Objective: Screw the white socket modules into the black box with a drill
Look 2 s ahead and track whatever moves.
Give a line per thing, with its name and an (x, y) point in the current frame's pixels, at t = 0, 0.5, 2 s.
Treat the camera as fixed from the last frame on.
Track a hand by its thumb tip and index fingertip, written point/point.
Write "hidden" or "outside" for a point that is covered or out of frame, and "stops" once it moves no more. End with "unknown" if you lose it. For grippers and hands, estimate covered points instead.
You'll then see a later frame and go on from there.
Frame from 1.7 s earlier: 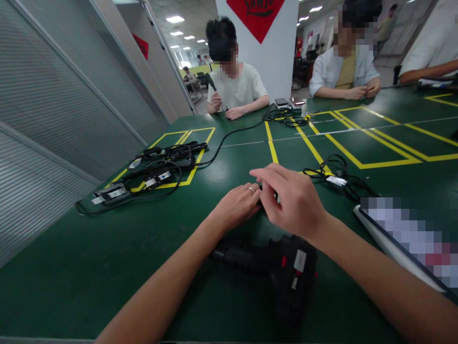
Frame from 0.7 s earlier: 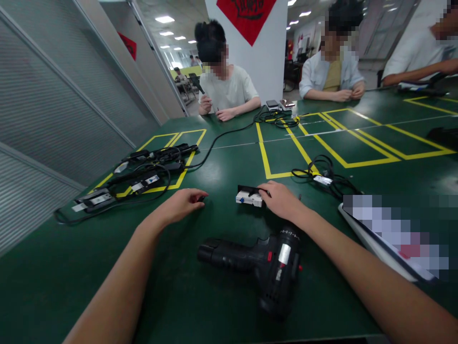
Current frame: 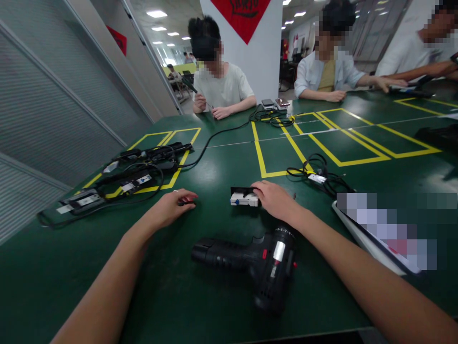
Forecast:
black box housing: (243, 192) (241, 193) (108, 268)
left hand: (197, 203)/(198, 197) (240, 204)/(243, 189) (128, 258)/(99, 250)
right hand: (256, 189)/(251, 189) (250, 205)/(246, 197) (252, 193)/(247, 190)

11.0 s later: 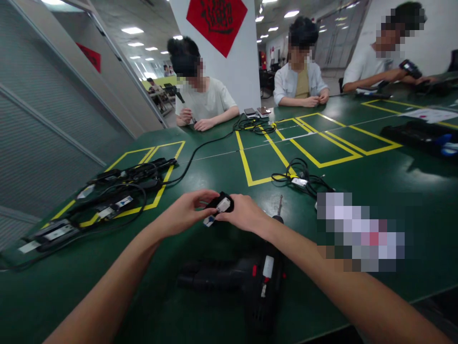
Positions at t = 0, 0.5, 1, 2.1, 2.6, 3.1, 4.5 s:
black cordless drill: (255, 281) (255, 281) (255, 281) (216, 325) hidden hidden (141, 311)
white socket module: (218, 211) (235, 207) (230, 208) stops
black box housing: (220, 204) (230, 201) stops
left hand: (216, 211)/(221, 199) (234, 205)/(240, 192) (225, 193)/(228, 186) outside/(212, 298) unknown
right hand: (216, 218)/(223, 209) (232, 214)/(241, 191) (231, 209)/(242, 186) (269, 171)/(262, 174) (246, 194)/(242, 189) (246, 196)/(239, 195) (248, 195)/(242, 196)

